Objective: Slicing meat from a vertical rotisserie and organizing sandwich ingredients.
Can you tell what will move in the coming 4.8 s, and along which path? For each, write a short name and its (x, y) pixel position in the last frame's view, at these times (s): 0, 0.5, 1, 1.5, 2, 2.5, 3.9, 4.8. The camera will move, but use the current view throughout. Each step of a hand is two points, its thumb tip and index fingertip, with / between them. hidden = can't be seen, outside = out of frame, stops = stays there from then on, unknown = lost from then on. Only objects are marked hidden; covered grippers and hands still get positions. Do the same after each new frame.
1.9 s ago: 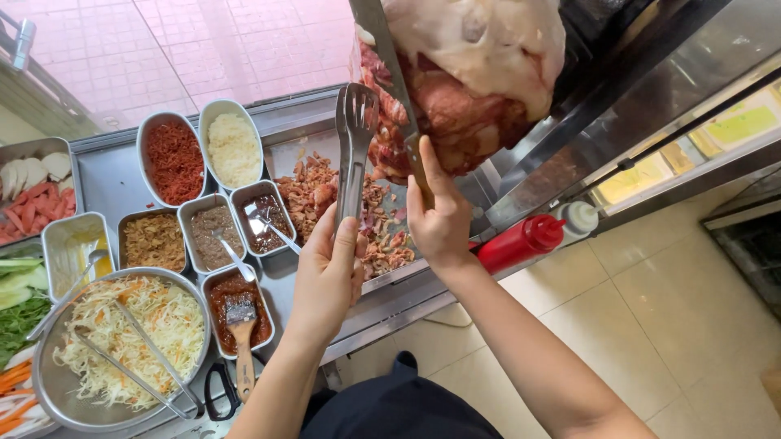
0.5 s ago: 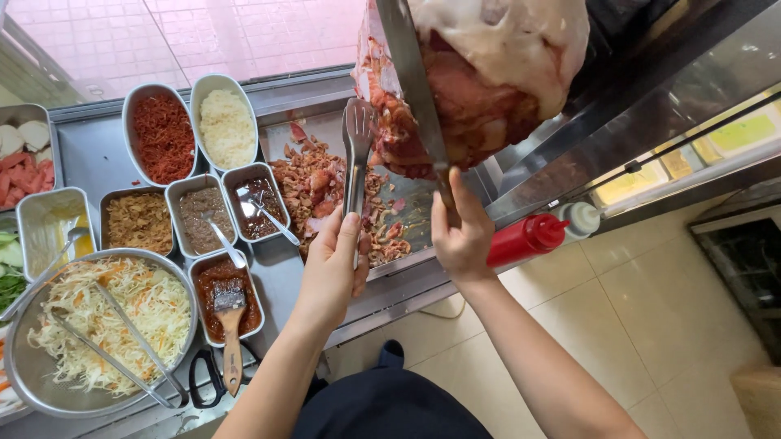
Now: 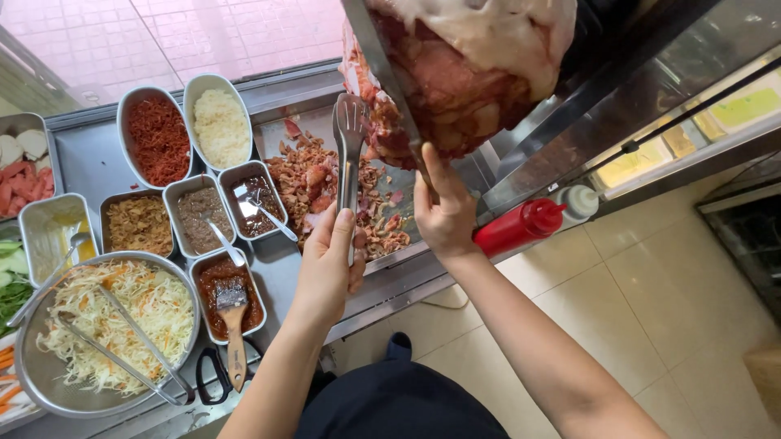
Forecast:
long carving knife with wooden handle: (387, 79) (375, 91) (362, 100) (368, 127) (369, 146) (378, 147) (385, 170) (399, 160)
slotted metal tongs: (348, 177) (348, 177) (343, 187) (338, 191) (330, 194) (341, 189) (343, 192) (334, 205)
left hand: (347, 214)/(360, 208) (347, 214)/(359, 221) (341, 218)/(351, 230) (335, 218)/(345, 229) (329, 217)/(337, 226) (345, 222)/(353, 210) (346, 216)/(355, 213) (337, 233)/(346, 234)
right hand: (423, 182)/(431, 151) (416, 199)/(423, 169) (407, 203)/(411, 176) (407, 215)/(407, 186) (406, 224)/(403, 195) (415, 222)/(415, 194) (422, 231)/(419, 201) (433, 241)/(437, 213)

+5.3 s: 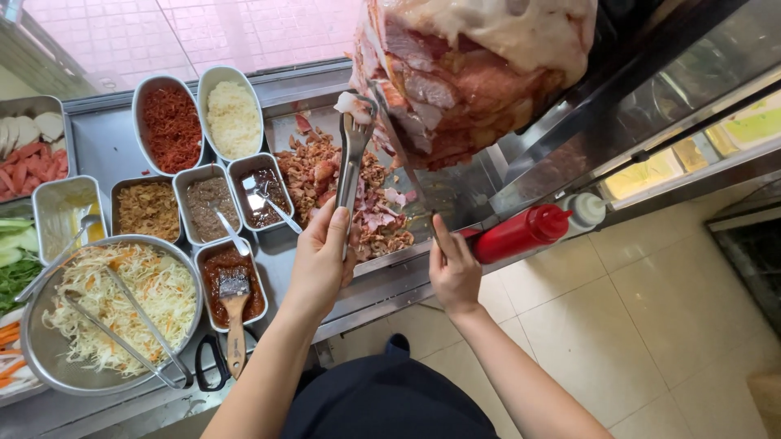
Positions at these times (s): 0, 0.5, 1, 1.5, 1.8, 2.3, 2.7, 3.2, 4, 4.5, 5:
long carving knife with wooden handle: (405, 165) (408, 133) (470, 120) (431, 83) (438, 139) (431, 133) (425, 136) (424, 163) (395, 133) (396, 185) (444, 112)
slotted metal tongs: (349, 174) (329, 235) (374, 196) (358, 179) (360, 172) (362, 172) (363, 177) (362, 176) (357, 191) (332, 194) (415, 205)
stack of rotisserie meat with white fat cap: (471, 61) (471, 61) (470, 61) (474, 57) (475, 60) (475, 60) (475, 60) (475, 60) (475, 60) (475, 60) (488, 63)
left hand: (343, 212)/(354, 196) (336, 258)/(313, 235) (376, 246)/(367, 215) (362, 224)/(367, 205) (362, 211)/(360, 189) (361, 211)/(365, 193) (364, 215)/(370, 201) (362, 213)/(367, 195) (359, 216)/(365, 206) (342, 221)/(343, 210) (424, 243)/(427, 231)
right hand: (434, 237)/(438, 210) (430, 225)/(442, 197) (467, 230)/(497, 204) (455, 180)/(473, 145) (457, 224)/(474, 195) (455, 217)/(469, 191) (453, 214)/(466, 188) (448, 230)/(458, 201) (428, 214)/(432, 185) (429, 237)/(417, 206) (477, 223)/(497, 191)

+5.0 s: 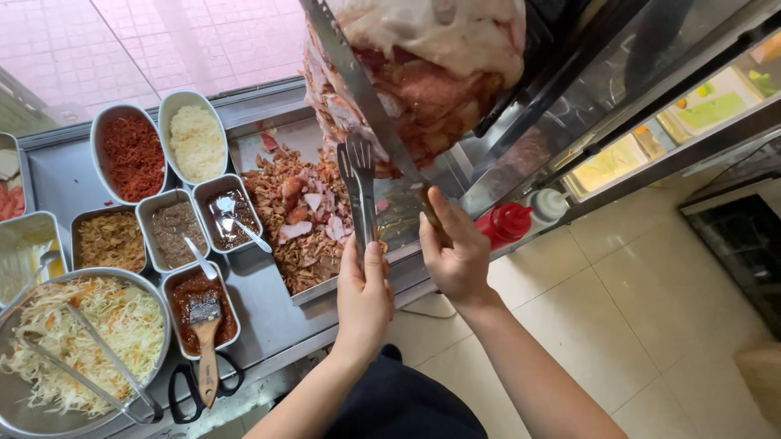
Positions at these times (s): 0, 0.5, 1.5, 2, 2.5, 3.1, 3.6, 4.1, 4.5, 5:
long carving knife with wooden handle: (376, 116) (389, 111) (353, 119) (353, 118) (334, 110) (325, 115) (330, 133) (340, 154) (401, 137) (367, 94)
slotted metal tongs: (362, 210) (312, 175) (294, 175) (297, 177) (294, 180) (291, 185) (291, 188) (286, 207) (319, 196) (303, 173)
stack of rotisserie meat with white fat cap: (416, 66) (421, 62) (394, 63) (394, 63) (394, 63) (394, 63) (394, 63) (394, 63) (393, 65) (402, 63)
left hand: (373, 246)/(378, 234) (321, 210)/(325, 198) (303, 209)/(306, 192) (304, 210)/(310, 198) (304, 209)/(307, 195) (299, 212)/(305, 201) (298, 218)/(304, 207) (294, 230)/(299, 222) (323, 232)/(325, 214) (311, 207)/(318, 195)
right hand: (424, 221)/(433, 187) (430, 211)/(443, 174) (396, 201)/(397, 172) (398, 199)/(398, 172) (388, 200)/(386, 169) (381, 202)/(379, 171) (382, 212)/(376, 181) (394, 228)/(386, 196) (429, 229)/(442, 201) (401, 187)/(412, 149)

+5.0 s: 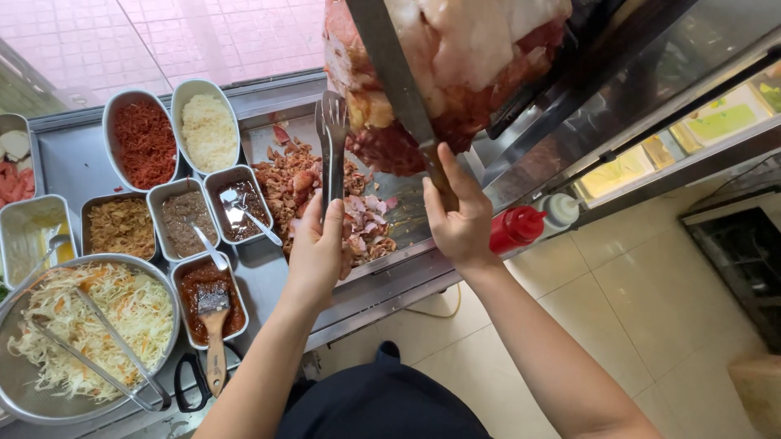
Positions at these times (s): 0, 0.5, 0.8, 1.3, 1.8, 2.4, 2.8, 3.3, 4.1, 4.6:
long carving knife with wooden handle: (403, 90) (376, 85) (392, 154) (392, 153) (376, 146) (355, 145) (414, 122) (405, 96) (392, 154) (393, 165)
slotted metal tongs: (332, 168) (335, 186) (333, 187) (331, 193) (328, 199) (327, 201) (368, 206) (328, 178) (329, 191) (336, 198)
left hand: (339, 203)/(344, 191) (340, 224)/(343, 203) (340, 223)/(344, 205) (336, 225)/(343, 213) (335, 226)/(340, 212) (333, 230)/(340, 229) (374, 233)/(382, 235) (331, 205)/(340, 208) (335, 223)/(338, 207) (343, 231)/(345, 211)
right hand: (429, 187)/(445, 150) (415, 184)/(426, 149) (428, 229)/(432, 200) (430, 223)/(430, 193) (414, 215)/(412, 185) (406, 222)/(401, 190) (438, 228)/(458, 198) (435, 198)/(453, 159) (423, 230)/(433, 202) (422, 238)/(432, 208)

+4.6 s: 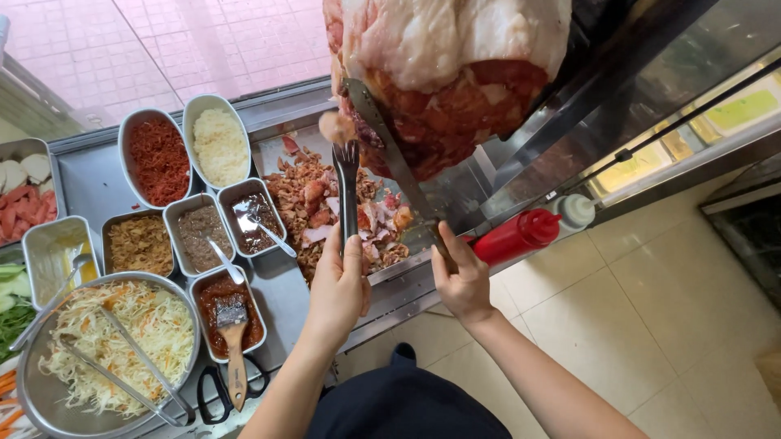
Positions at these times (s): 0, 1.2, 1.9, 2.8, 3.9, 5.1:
long carving knife with wooden handle: (403, 172) (355, 110) (392, 185) (401, 221) (396, 127) (376, 115)
slotted metal tongs: (348, 207) (340, 213) (338, 210) (342, 225) (351, 195) (351, 209)
left hand: (356, 240)/(357, 219) (345, 239)/(353, 239) (344, 239)/(354, 236) (345, 246)/(352, 249) (357, 224)/(363, 218) (357, 235)/(364, 224)
right hand: (434, 243)/(443, 214) (410, 205)/(409, 175) (428, 245)/(427, 217) (437, 278)/(430, 249) (444, 219)/(454, 186) (421, 197)/(427, 173)

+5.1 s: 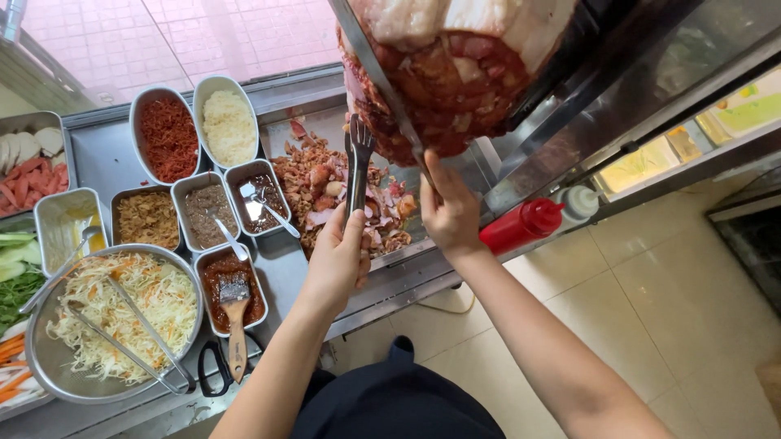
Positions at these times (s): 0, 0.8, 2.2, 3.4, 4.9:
long carving knife with wooden handle: (386, 90) (377, 89) (358, 103) (403, 71) (399, 110)
slotted metal tongs: (358, 185) (355, 184) (342, 193) (360, 178) (362, 182)
stack of rotisserie meat with white fat cap: (449, 54) (449, 54) (449, 54) (465, 40) (480, 21)
left hand: (362, 211)/(369, 201) (360, 210)/(368, 201) (346, 216)/(351, 201) (371, 211)/(363, 188) (374, 213)/(376, 202)
right hand: (427, 176)/(434, 150) (418, 173)/(424, 140) (409, 194)/(406, 165) (442, 177)/(457, 139) (429, 197)/(438, 164)

